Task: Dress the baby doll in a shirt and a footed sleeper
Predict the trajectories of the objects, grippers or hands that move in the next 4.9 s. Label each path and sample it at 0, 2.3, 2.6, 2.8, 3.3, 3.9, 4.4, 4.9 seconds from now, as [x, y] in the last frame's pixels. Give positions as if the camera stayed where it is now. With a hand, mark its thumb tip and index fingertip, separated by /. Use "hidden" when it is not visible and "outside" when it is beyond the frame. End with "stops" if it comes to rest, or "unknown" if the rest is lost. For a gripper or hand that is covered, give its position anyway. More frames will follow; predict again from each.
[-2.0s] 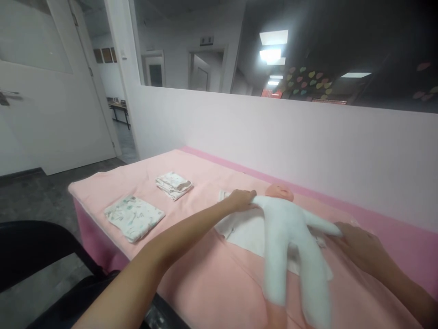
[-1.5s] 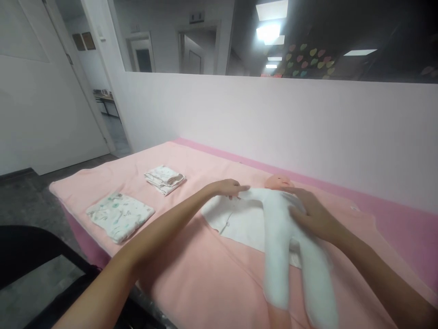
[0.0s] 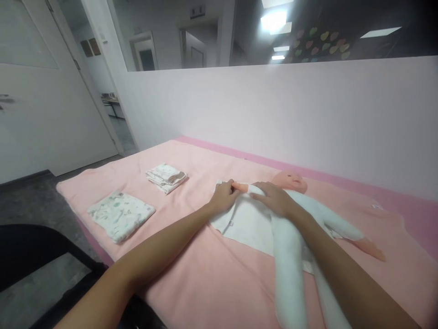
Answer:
baby doll with white cloth body: [293, 222] [278, 211] [270, 203] [271, 208] [270, 211] [268, 210] [266, 209] [260, 208]
white baby shirt with green print: [255, 226] [237, 217] [230, 212] [230, 211] [229, 203] stops
left hand: [240, 188]/[234, 193] [239, 188]/[237, 191] [236, 181]/[234, 185] [233, 179]/[233, 182] [214, 184]/[217, 185] [215, 191]/[218, 186] [214, 187]/[214, 185] [209, 182]/[209, 183]
right hand: [252, 194]/[251, 192] [307, 207]/[301, 203] unknown

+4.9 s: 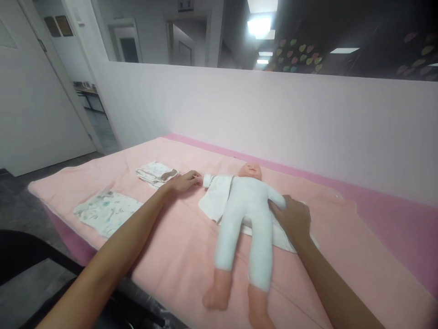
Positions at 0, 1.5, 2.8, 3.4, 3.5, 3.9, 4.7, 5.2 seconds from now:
baby doll with white cloth body: [248, 201] [242, 201] [241, 201] [237, 194] [236, 194] [235, 192] [241, 203] [240, 198]
white baby shirt with green print: [218, 196] [217, 194] [271, 219] [278, 220] [277, 220] [274, 218] [266, 213] [268, 210]
left hand: [202, 179]/[201, 181] [207, 171]/[211, 166] [272, 189]/[278, 186] [274, 198]/[269, 191] [274, 197]/[268, 190] [273, 198]/[266, 188] [250, 175]/[257, 174] [217, 177]/[212, 183]
right hand: [271, 201]/[282, 206] [276, 207]/[284, 200] [281, 205]/[280, 206] [294, 199]/[295, 203] [295, 200]/[297, 204] [287, 200]/[292, 205] [261, 189]/[263, 195] [271, 193]/[270, 199]

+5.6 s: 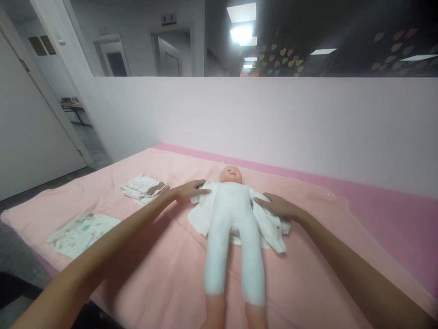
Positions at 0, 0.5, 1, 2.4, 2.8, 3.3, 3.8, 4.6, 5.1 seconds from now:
baby doll with white cloth body: [233, 208] [245, 207] stops
white baby shirt with green print: [261, 219] [273, 217] [273, 213] stops
left hand: [211, 191]/[209, 191] [226, 183]/[223, 185] [234, 181]/[229, 185] [212, 199]/[211, 194] [213, 212]/[203, 207] [205, 204]/[205, 207] [209, 200]/[208, 188] [213, 201]/[207, 185] [212, 197]/[206, 190]
right hand: [256, 198]/[258, 201] [271, 196]/[274, 200] [259, 185]/[262, 189] [274, 209]/[279, 204] [282, 233]/[287, 225] [286, 229]/[289, 233] unknown

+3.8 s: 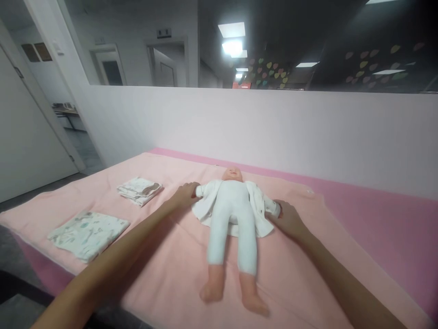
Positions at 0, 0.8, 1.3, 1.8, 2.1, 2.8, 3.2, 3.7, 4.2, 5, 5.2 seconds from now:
left hand: [200, 198]/[200, 188] [203, 199]/[198, 186] [202, 196]/[197, 190] [204, 198]/[202, 187] [211, 196]/[211, 189] [221, 195]/[224, 187] [224, 192]/[225, 186] [215, 188]/[223, 185] [213, 176]/[211, 176] unknown

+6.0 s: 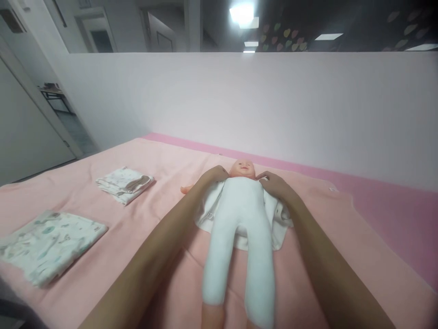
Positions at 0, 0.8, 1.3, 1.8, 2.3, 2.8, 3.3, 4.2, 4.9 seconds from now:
white baby shirt with green print: [271, 208] [274, 206] [273, 212] [277, 216] [243, 203] [234, 202] [237, 206] [236, 210] [247, 200]
left hand: [231, 180]/[226, 179] [224, 175]/[219, 166] [204, 207]/[200, 204] [201, 200]/[195, 207] [209, 202]/[208, 202] [239, 245]/[248, 234] [230, 241]/[231, 239] [195, 253]/[196, 239] [251, 202]/[245, 205]
right hand: [261, 181]/[259, 180] [265, 181]/[275, 173] [277, 234]/[277, 231] [317, 221]/[310, 226] [230, 230]/[232, 233] [233, 196]/[242, 192] [238, 176]/[242, 181] [251, 244]/[255, 236] [282, 211]/[291, 228]

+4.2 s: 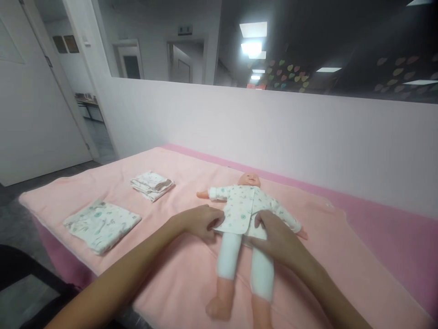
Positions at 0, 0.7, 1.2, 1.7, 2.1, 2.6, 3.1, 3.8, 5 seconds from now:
white baby shirt with green print: [245, 208] [254, 201] [250, 207] stops
left hand: [212, 239]/[214, 228] [258, 202]/[253, 205] [264, 186]/[257, 188] [254, 187]/[251, 181] [250, 214]/[251, 207] [250, 211]/[248, 210] [253, 209]/[249, 207] stops
right hand: [256, 235]/[260, 229] [281, 210]/[287, 223] [265, 223]/[273, 234] [253, 233]/[261, 243] [260, 219]/[259, 219] [258, 208]/[257, 210] [257, 210]/[256, 206] [253, 212]/[256, 209] [253, 210]/[257, 208]

